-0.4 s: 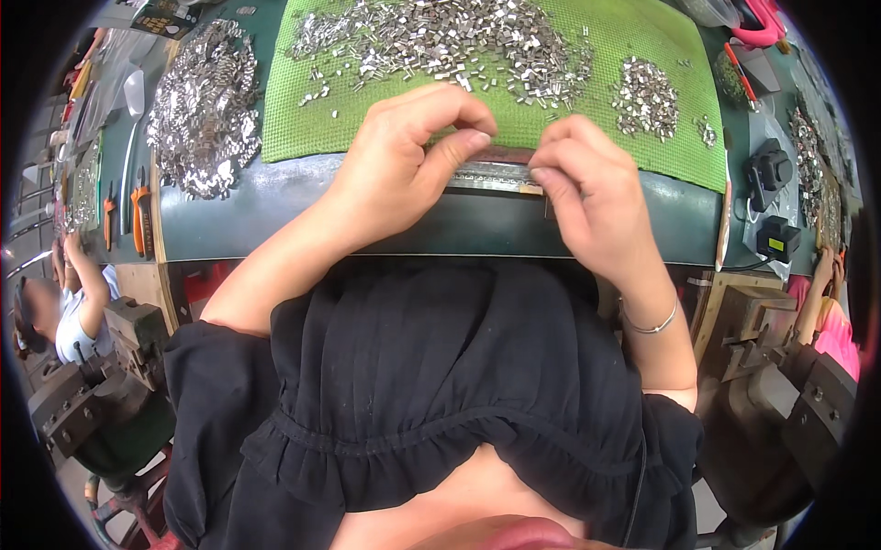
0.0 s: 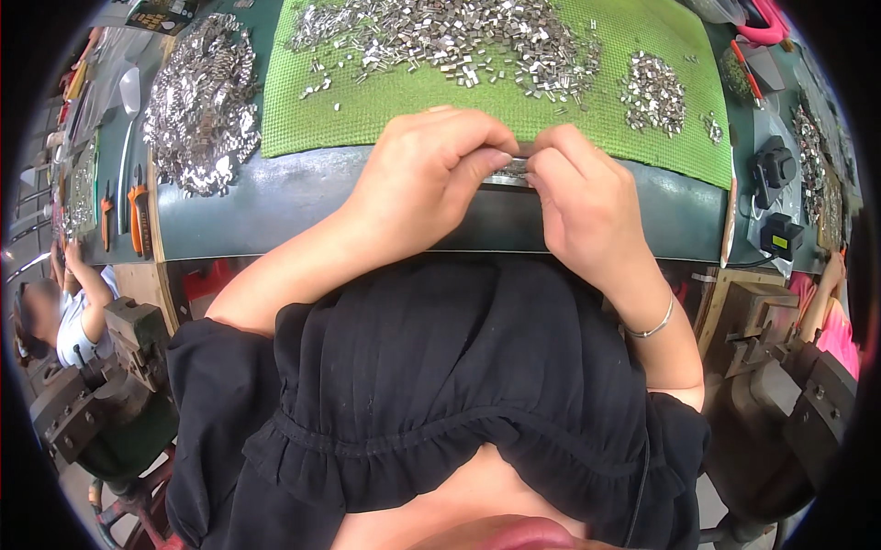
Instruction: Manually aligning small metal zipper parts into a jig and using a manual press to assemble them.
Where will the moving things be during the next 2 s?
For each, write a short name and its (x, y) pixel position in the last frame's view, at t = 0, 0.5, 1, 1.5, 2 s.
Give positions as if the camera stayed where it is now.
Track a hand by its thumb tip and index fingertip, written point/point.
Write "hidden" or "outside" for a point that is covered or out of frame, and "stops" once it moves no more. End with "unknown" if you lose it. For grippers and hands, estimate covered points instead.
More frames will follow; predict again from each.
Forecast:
left hand: (497, 154)/(504, 147) (502, 172)/(504, 161) (513, 155)/(527, 145) (544, 112)/(550, 105) (488, 168)/(491, 157)
right hand: (539, 180)/(544, 181) (547, 228)/(551, 168) (573, 205)/(579, 157) (681, 55)/(683, 48) (601, 120)/(605, 112)

